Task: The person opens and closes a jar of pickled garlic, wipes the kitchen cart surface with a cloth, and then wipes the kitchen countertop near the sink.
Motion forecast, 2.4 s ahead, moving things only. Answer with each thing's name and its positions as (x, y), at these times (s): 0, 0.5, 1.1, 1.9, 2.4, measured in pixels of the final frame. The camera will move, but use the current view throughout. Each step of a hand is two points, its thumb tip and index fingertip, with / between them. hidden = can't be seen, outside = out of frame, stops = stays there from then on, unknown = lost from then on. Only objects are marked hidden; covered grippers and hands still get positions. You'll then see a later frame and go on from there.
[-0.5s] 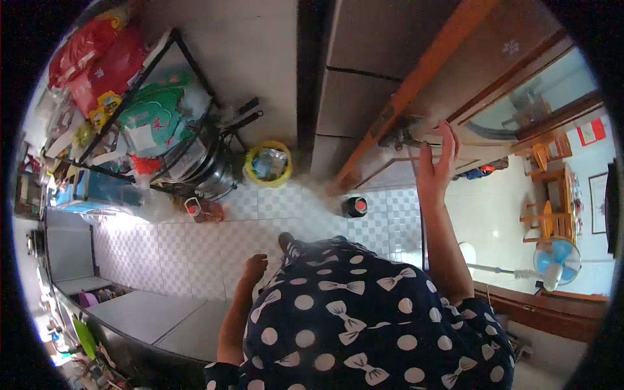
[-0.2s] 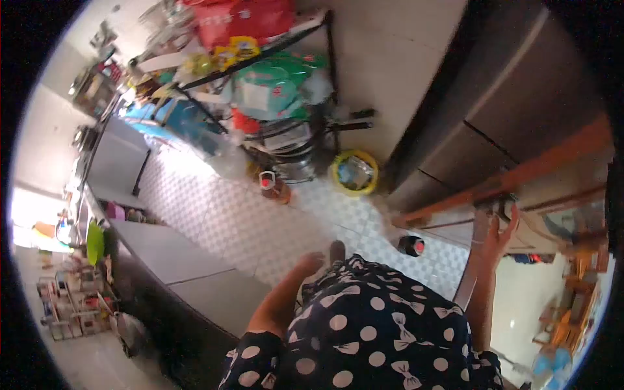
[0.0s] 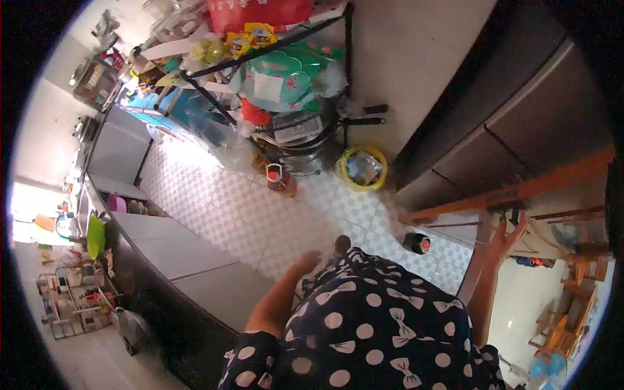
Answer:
wooden door with glass panel: (531, 214) (534, 206) (541, 196) (501, 224) hidden
left hand: (318, 261)/(319, 261) (309, 256)/(310, 254) (336, 261)/(337, 259) (243, 266)/(245, 260) (199, 243)/(201, 240)
right hand: (503, 218)/(522, 210) (499, 219)/(519, 209) (498, 226)/(518, 213) (263, 229)/(258, 220) (194, 190)/(190, 187)

